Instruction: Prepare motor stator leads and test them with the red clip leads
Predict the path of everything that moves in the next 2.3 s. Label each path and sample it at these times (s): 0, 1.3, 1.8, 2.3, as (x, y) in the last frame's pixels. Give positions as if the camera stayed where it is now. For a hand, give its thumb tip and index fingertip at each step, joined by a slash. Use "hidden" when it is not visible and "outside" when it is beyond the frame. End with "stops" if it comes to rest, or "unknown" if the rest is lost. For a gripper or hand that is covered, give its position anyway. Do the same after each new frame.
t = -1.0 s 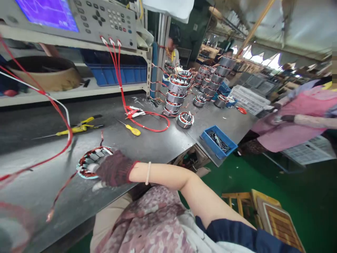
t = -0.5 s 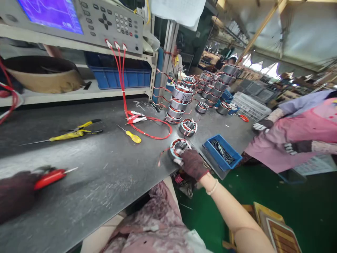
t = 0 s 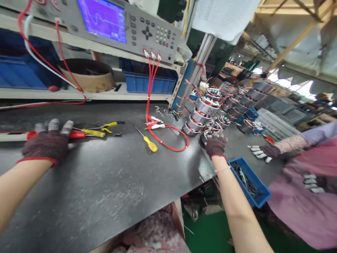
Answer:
left hand: (81, 138)/(72, 126) (113, 146)/(117, 136) outside/(211, 242) unknown
right hand: (201, 140)/(202, 137) (125, 158)/(120, 153) (196, 178)/(193, 177) (62, 195)/(59, 184)

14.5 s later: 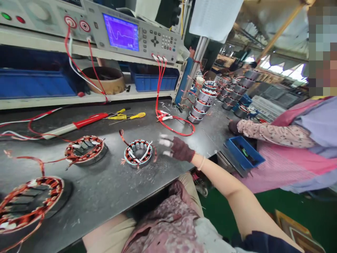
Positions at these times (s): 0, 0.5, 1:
right hand: (163, 151)/(155, 142) (132, 129)/(129, 126) (128, 116)/(127, 120)

